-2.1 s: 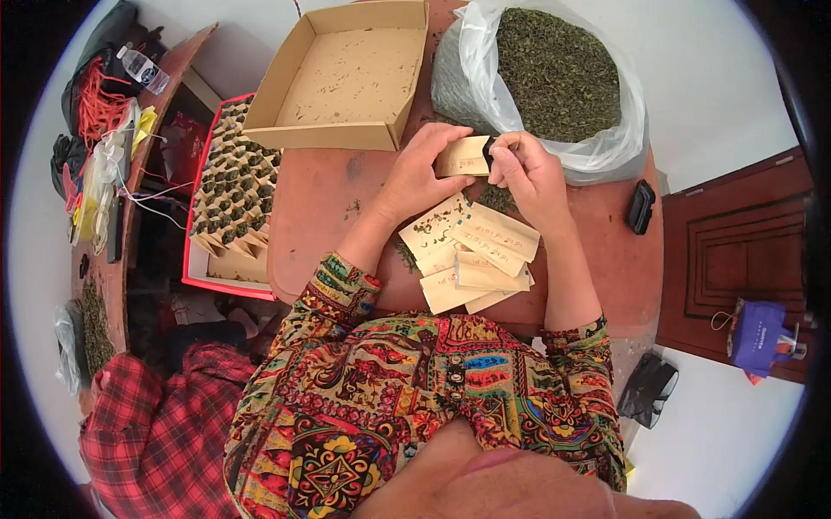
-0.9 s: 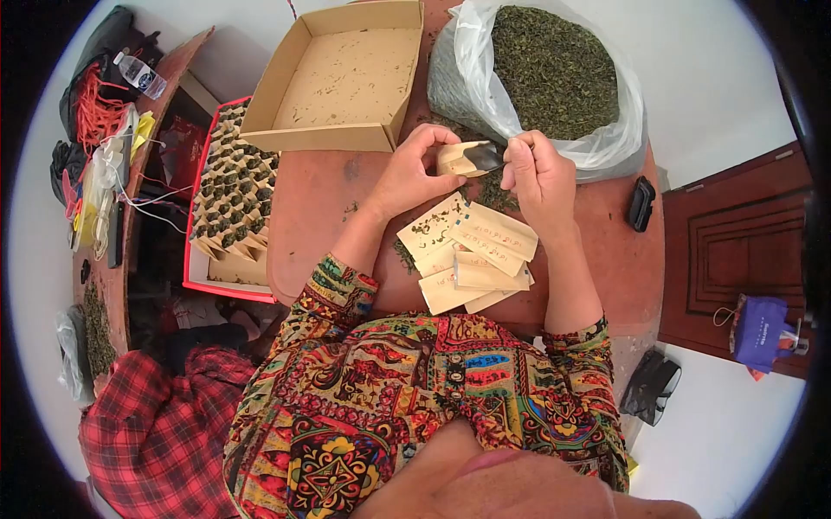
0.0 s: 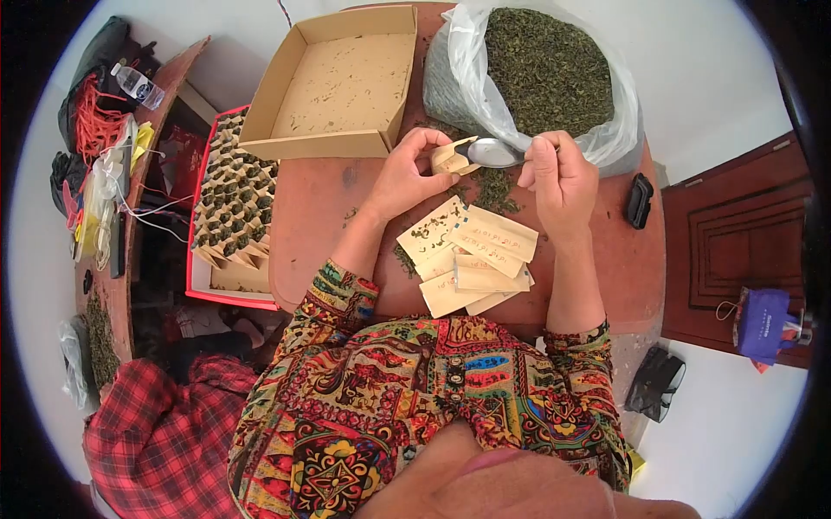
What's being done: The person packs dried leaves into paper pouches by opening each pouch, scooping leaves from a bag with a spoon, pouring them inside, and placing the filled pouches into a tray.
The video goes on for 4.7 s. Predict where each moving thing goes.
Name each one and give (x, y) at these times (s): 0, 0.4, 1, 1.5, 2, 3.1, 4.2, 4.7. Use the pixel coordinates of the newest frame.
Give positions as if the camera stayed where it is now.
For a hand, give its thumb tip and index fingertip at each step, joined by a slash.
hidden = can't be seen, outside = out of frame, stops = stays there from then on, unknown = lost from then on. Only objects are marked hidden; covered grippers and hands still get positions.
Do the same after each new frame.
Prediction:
metal spoon: (501, 154) (522, 148) (437, 286) (564, 98) (529, 70) (550, 110) (498, 125) (466, 131)
right hand: (534, 140)/(530, 152) (582, 141)/(561, 154) (469, 398)/(481, 372) (580, 91)/(579, 103) (540, 69)/(535, 63) (564, 98)/(549, 100) (528, 93)/(516, 107) (484, 118)/(485, 115)

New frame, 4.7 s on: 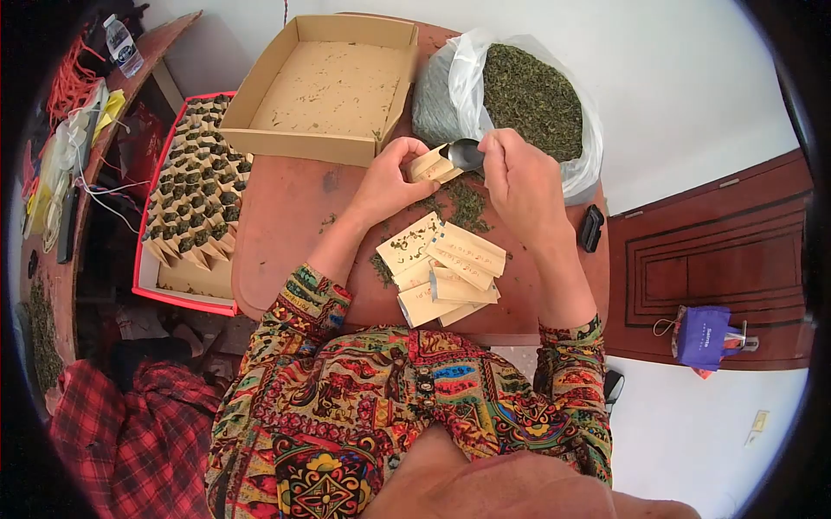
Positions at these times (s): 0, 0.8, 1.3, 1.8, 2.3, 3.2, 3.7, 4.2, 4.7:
metal spoon: (471, 154) (519, 154) (532, 144) (484, 154) (473, 157) (515, 141) (512, 142) (484, 142) (490, 151)
right hand: (492, 145)/(489, 142) (538, 139)/(524, 143) (565, 135)/(552, 137) (514, 136)/(502, 145) (496, 161)/(494, 160) (543, 134)/(528, 135) (558, 134)/(542, 137) (512, 148)/(505, 145) (526, 165)/(516, 161)

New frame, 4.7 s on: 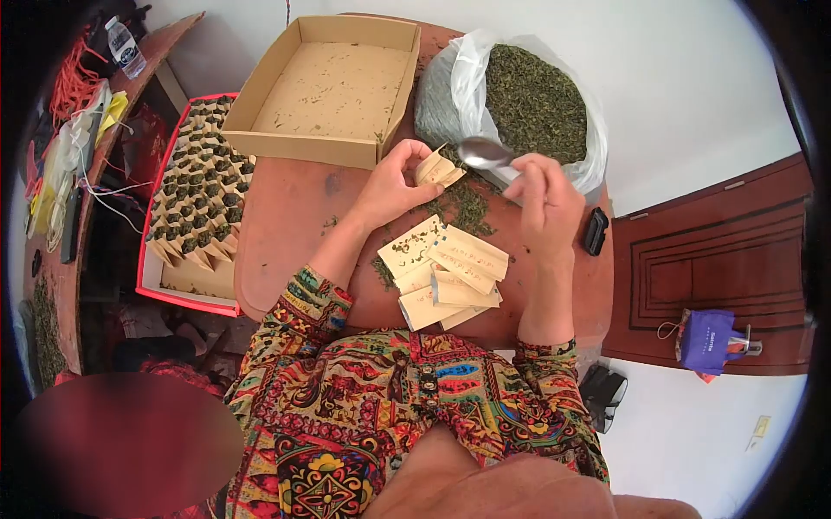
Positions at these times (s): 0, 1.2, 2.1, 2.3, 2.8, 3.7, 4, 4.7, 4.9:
kraft paper pouch: (439, 169) (237, 210) (164, 248) stops
metal spoon: (491, 154) (516, 156) (515, 157) (515, 157) (515, 159) (514, 158) (514, 157) (511, 154) (508, 154)
left hand: (441, 188)/(431, 161) (251, 230)/(222, 203) (189, 253)/(172, 247) (192, 255)/(172, 247) (194, 256)/(178, 249) (191, 253)/(173, 251) (187, 258)/(166, 253) (423, 404)/(459, 345) outside/(545, 507)

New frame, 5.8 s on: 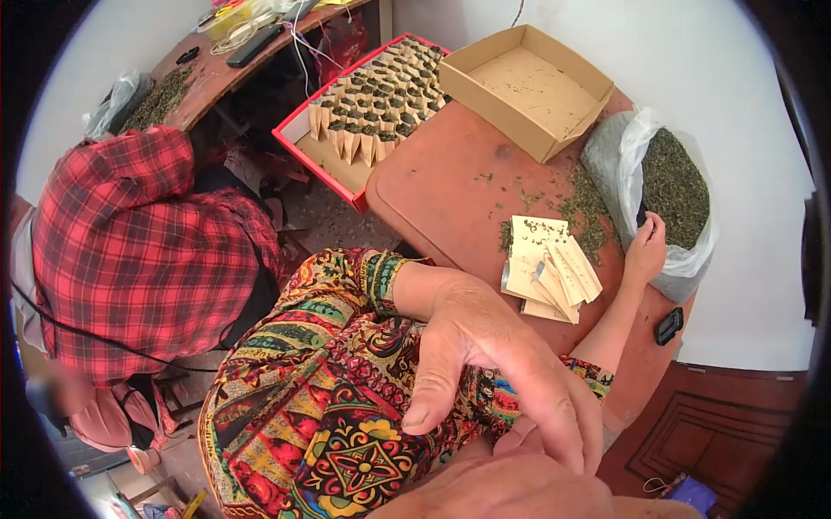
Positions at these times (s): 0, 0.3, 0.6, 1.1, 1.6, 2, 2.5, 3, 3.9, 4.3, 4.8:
metal spoon: (643, 215) (643, 215) (642, 214) (641, 210) (641, 211) (642, 213) (647, 212) (653, 215) (642, 218) (636, 215) (625, 222)
kraft paper pouch: (571, 272) (571, 272) (571, 272) (571, 272) (571, 272) (571, 272) (581, 278) (589, 256) (590, 199) (590, 200) (589, 208)
left hand: (367, 420)/(567, 479) (372, 409)/(547, 468) (374, 407)/(527, 465) (439, 427)/(558, 457) (474, 493)/outside (565, 319)/(597, 300) (571, 279)/(608, 268) (579, 266)/(605, 248) (583, 213)/(601, 184) (582, 217)/(600, 185) (580, 217)/(599, 193)
right hand: (650, 220)/(650, 213) (650, 220)/(650, 213) (649, 221)/(649, 213) (648, 218)/(647, 211) (648, 216)/(648, 208) (648, 217)/(646, 210) (647, 221)/(647, 214) (655, 222)/(655, 216) (663, 224)/(653, 222) (656, 222)/(646, 220) (649, 220)/(632, 222)

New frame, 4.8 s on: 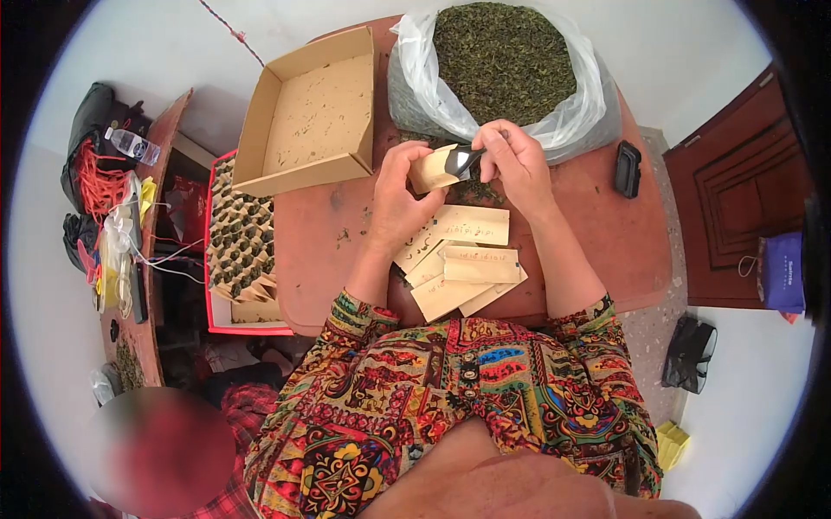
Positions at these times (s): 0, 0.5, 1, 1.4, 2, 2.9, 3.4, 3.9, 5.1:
metal spoon: (469, 160) (473, 162) (479, 158) (480, 146) (479, 144) (471, 163) (471, 161) (467, 162) (468, 170)
kraft paper pouch: (438, 169) (444, 174) (444, 175) (443, 167) (438, 169) (447, 173) (444, 171) (442, 172) (448, 183)
left hand: (437, 186)/(429, 152) (444, 192)/(430, 157) (443, 192)/(430, 154) (445, 187)/(433, 149) (443, 186)/(433, 151) (450, 193)/(440, 150) (448, 192)/(437, 153) (449, 194)/(437, 151) (447, 206)/(446, 165)
right hand: (489, 132)/(477, 149) (491, 142)/(479, 148) (499, 134)/(485, 139) (533, 125)/(516, 127) (534, 126)/(516, 132) (477, 148)/(473, 154) (479, 147)/(474, 150) (477, 149)/(470, 150) (491, 175)/(481, 176)

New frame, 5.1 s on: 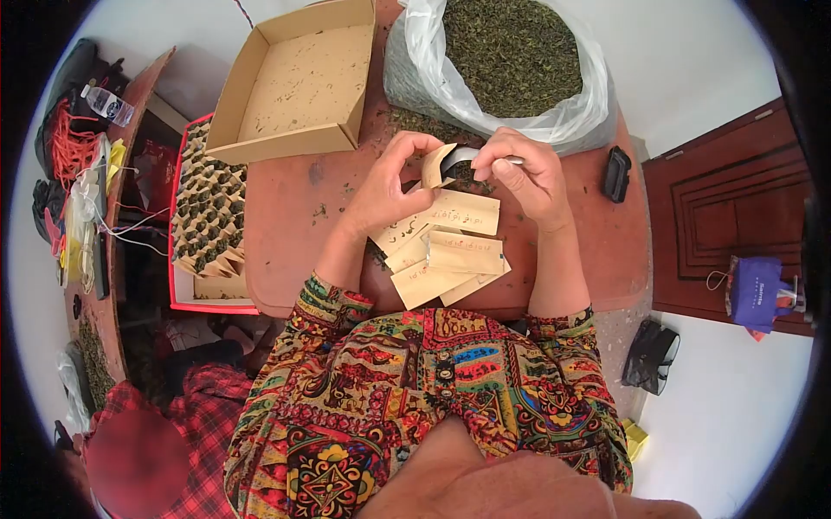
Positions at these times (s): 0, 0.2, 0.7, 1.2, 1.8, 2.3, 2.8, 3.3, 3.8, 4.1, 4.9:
metal spoon: (467, 156) (464, 167) (479, 161) (478, 159) (468, 144) (470, 148) (483, 127) (533, 80) (501, 89) (514, 81) (474, 114)
kraft paper pouch: (439, 166) (442, 171) (442, 173) (441, 171) (440, 159) (442, 162) (435, 152) (430, 143) stops
left hand: (436, 191)/(439, 148) (440, 197)/(445, 154) (439, 196)/(444, 157) (440, 191)/(441, 157) (437, 181)/(435, 146) (441, 180)/(438, 143) (437, 171)/(430, 134) (431, 166)/(423, 132) (426, 160)/(419, 127) stops
right hand: (493, 164)/(479, 164) (487, 170)/(475, 172) (522, 164)/(504, 167) (510, 163)/(497, 169) (513, 134)/(492, 136) (521, 124)/(494, 135) (545, 119)/(527, 118) (578, 82)/(565, 81) (518, 72)/(505, 76) (537, 69)/(522, 71) (502, 82)/(487, 93)

